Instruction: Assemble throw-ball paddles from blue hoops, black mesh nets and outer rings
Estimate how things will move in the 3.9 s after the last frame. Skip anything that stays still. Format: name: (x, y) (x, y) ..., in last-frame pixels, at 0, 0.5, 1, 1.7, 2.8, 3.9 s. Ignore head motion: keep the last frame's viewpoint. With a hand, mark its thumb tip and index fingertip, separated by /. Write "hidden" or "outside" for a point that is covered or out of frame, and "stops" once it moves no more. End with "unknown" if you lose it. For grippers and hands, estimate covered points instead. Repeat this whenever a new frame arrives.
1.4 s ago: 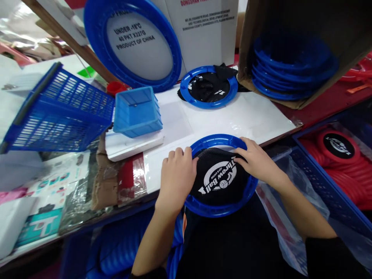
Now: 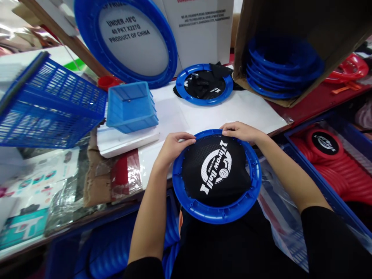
left hand: (196, 140)/(196, 139) (195, 141)/(196, 139) (208, 144)/(210, 142) (203, 139)/(208, 137) (202, 136)/(203, 136) (203, 136)/(208, 137)
right hand: (221, 133)/(225, 137) (221, 133)/(223, 137) (222, 133)/(223, 136) (222, 134)/(222, 137) (216, 132)/(216, 136) (213, 130)/(212, 133)

